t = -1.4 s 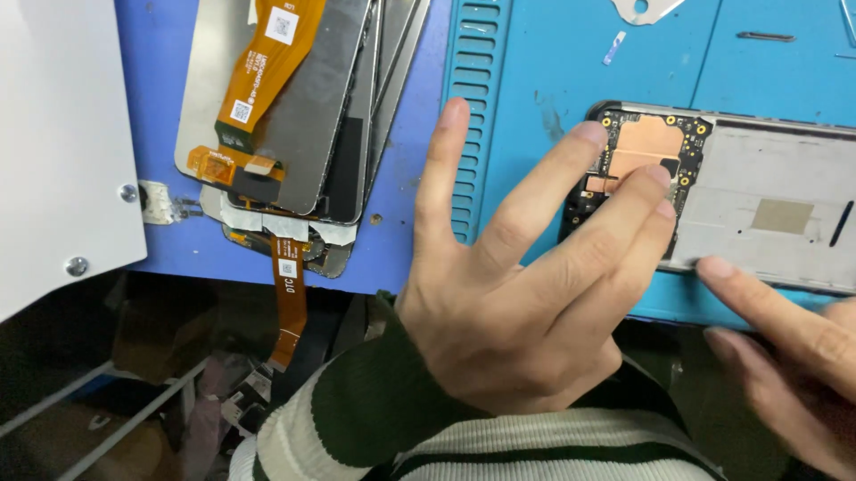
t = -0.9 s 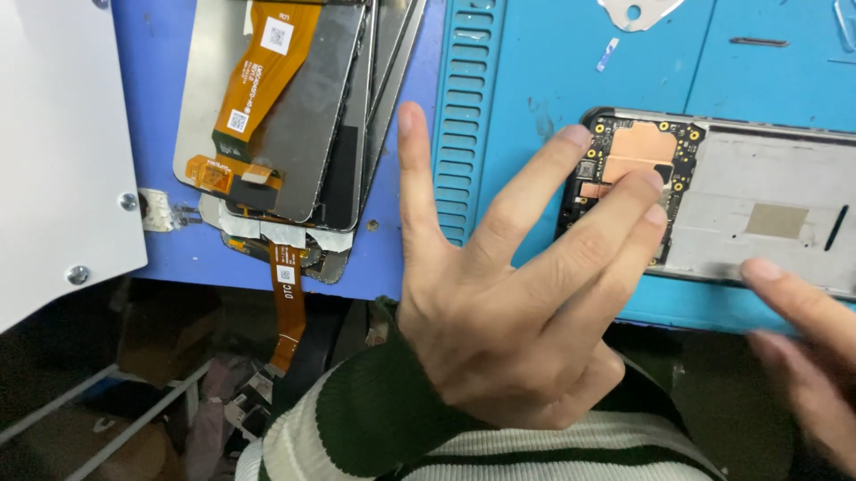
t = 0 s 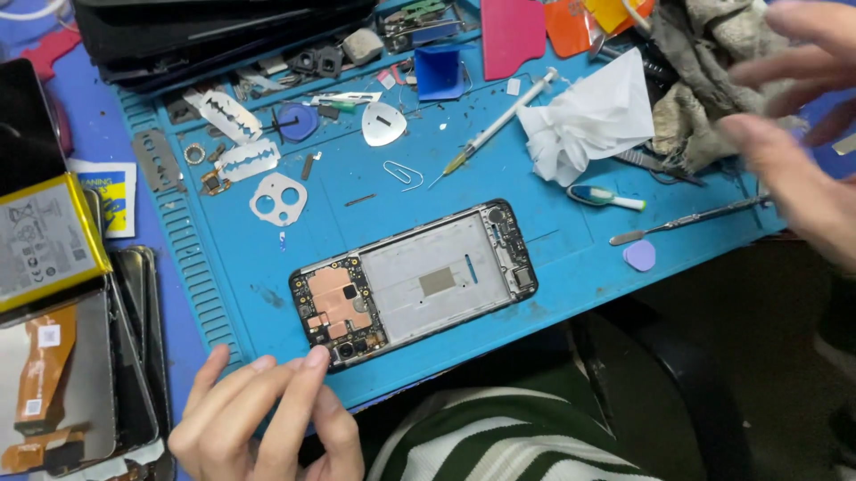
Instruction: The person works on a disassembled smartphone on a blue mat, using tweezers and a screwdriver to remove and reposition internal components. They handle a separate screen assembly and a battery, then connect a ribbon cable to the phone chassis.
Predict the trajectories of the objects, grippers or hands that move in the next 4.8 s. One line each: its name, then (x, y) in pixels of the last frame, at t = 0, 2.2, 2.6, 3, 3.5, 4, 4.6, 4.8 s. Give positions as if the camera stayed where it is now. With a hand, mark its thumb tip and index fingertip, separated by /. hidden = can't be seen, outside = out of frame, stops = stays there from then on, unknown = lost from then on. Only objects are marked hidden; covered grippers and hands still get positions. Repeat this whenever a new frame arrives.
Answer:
left hand: (311, 377)/(323, 357) (252, 436)/(267, 392) (247, 389)/(261, 349) (253, 366)/(275, 319) (345, 308)/(330, 304) (344, 309)/(324, 299) (273, 368)/(307, 306) (269, 365)/(306, 306)

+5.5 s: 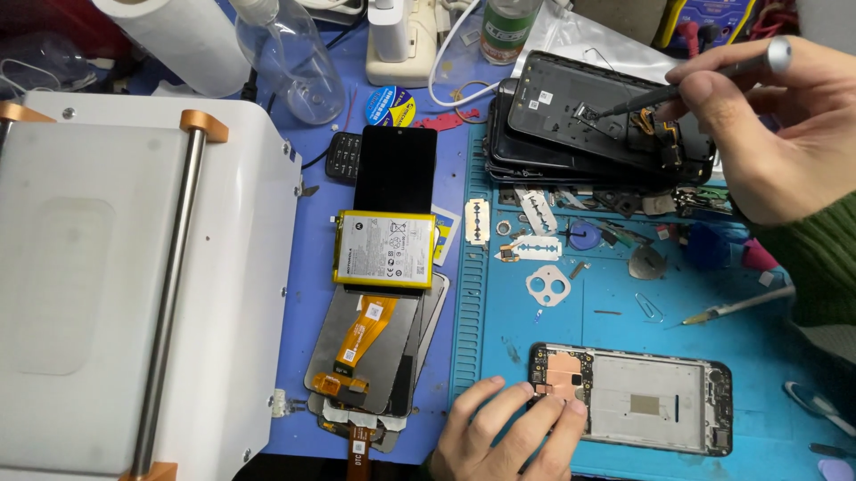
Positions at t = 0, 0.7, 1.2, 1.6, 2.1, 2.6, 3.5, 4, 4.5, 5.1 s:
dark precision screwdriver with silver cap: (689, 87) (711, 89) (624, 100) (616, 108) (587, 128) (810, 369) (698, 479) (685, 440) (675, 408) (679, 403)
tiny screw: hidden hidden hidden hidden hidden hidden hidden hidden (568, 479) (580, 443)
left hand: (573, 417)/(582, 407) (567, 403)/(578, 401) (568, 416)/(580, 404) (570, 414)/(579, 408) (571, 416)/(580, 411) (540, 464)/(565, 449) outside outside outside/(551, 472) (566, 479)/(562, 473)
right hand: (690, 65)/(678, 77) (710, 68)/(704, 74) (596, 116)/(587, 104) (610, 106)/(580, 107) (592, 129)/(575, 107) (731, 336)/(724, 325) outside/(611, 464) unknown

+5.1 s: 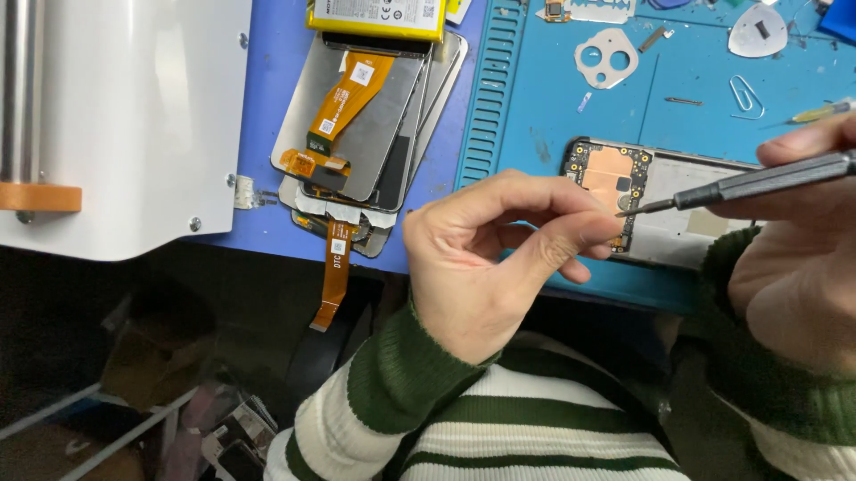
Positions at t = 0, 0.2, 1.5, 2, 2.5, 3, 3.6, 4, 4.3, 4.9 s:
dark precision screwdriver with silver cap: (762, 182) (774, 197) outside outside outside outside outside outside outside outside
left hand: (607, 222)/(601, 221) (615, 239)/(601, 231) (640, 212)/(623, 216) (648, 215)/(630, 216) (650, 212)/(632, 222) (652, 215)/(632, 220) (654, 213)/(635, 221) (658, 219)/(634, 223) stops
right hand: outside/(832, 136) outside/(828, 160) outside outside outside outside outside outside outside outside

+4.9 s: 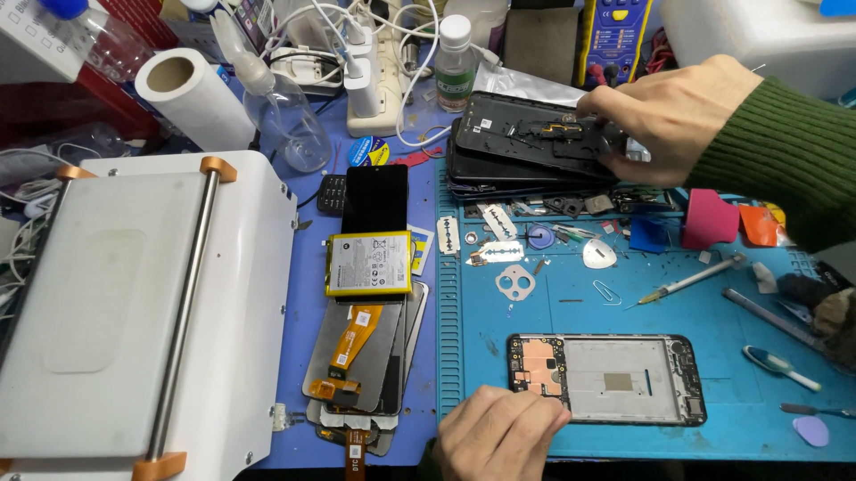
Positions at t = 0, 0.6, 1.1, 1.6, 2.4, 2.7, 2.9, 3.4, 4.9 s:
dark precision screwdriver with silver cap: (623, 142) hidden hidden hidden (716, 236) (812, 427) (820, 454) outside outside
black plastic motherboard cover: (595, 139) (592, 138) (593, 138) (593, 133) (618, 202) (684, 332) (691, 357) (683, 388) (762, 414)
round fingerprint sensor with orange ribbon cable: hidden hidden hidden hidden (587, 205) (632, 352) (637, 379) (583, 421) hidden
left hand: (570, 406)/(557, 410) (573, 410)/(559, 414) (574, 410)/(562, 419) (575, 410)/(561, 418) (558, 410)/(549, 416) (534, 432)/(530, 432) (521, 430)/(520, 429) (582, 442)/(582, 447) unknown
right hand: (608, 161)/(598, 103) (587, 158)/(586, 99) (590, 158)/(585, 87) (627, 133)/(612, 104) (666, 220)/(643, 190) (743, 379)/(721, 347) (731, 378)/(736, 375) (731, 411)/(731, 393) (809, 424)/(794, 409)

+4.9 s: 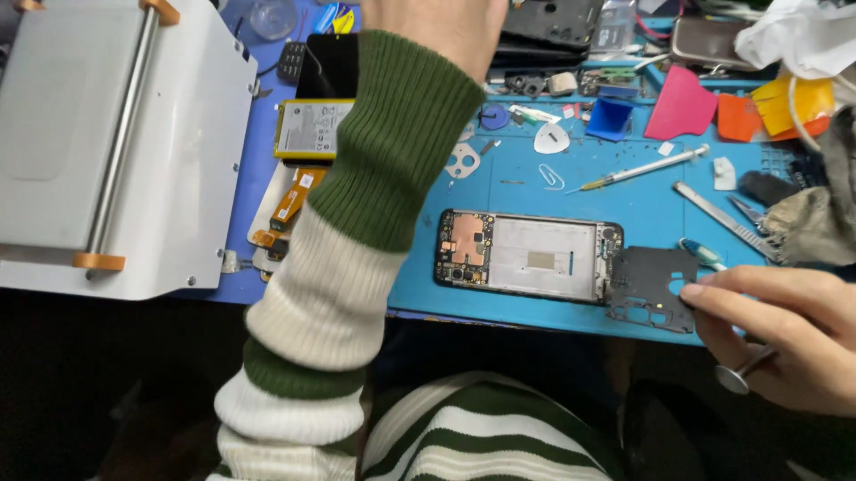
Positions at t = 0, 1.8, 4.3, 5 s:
black plastic motherboard cover: (653, 287) (547, 274) (565, 279) (661, 283)
right hand: (702, 304)/(689, 288) (618, 340)/(567, 275) (630, 378)/(590, 309) (675, 300)/(674, 288)

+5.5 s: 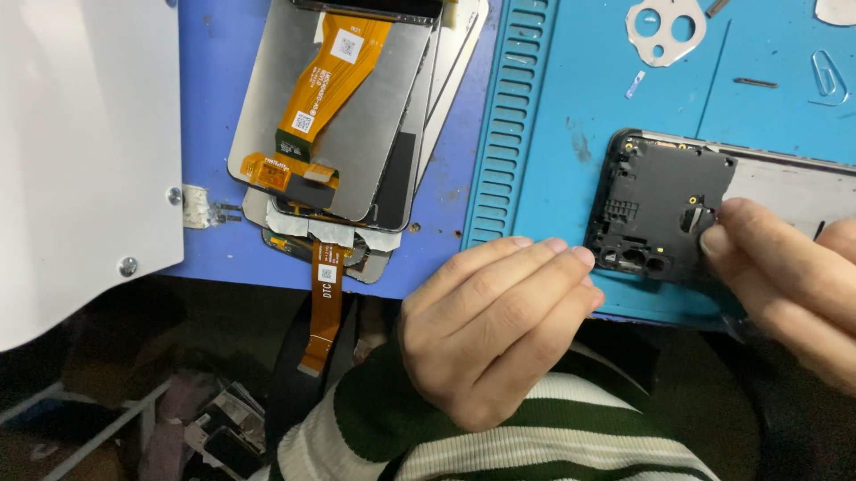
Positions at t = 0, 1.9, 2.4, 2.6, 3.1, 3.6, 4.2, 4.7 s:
dark precision screwdriver with silver cap: hidden outside outside outside (801, 245) (782, 223) (783, 222) (749, 208)
tiny screw: hidden hidden (678, 266) (660, 256) (643, 243) hidden hidden hidden
left hand: (594, 302)/(592, 285) (719, 269)/(716, 271) (676, 256)/(673, 252) (668, 251)/(664, 250) (638, 227)/(639, 231) (639, 254)/(626, 220) (624, 251)/(629, 214) (670, 272)/(613, 149)
right hand: (788, 273)/(717, 214) outside outside outside/(851, 220) (807, 207)/(786, 208) (749, 183)/(748, 183) (715, 185)/(700, 196) (806, 208)/(794, 199)

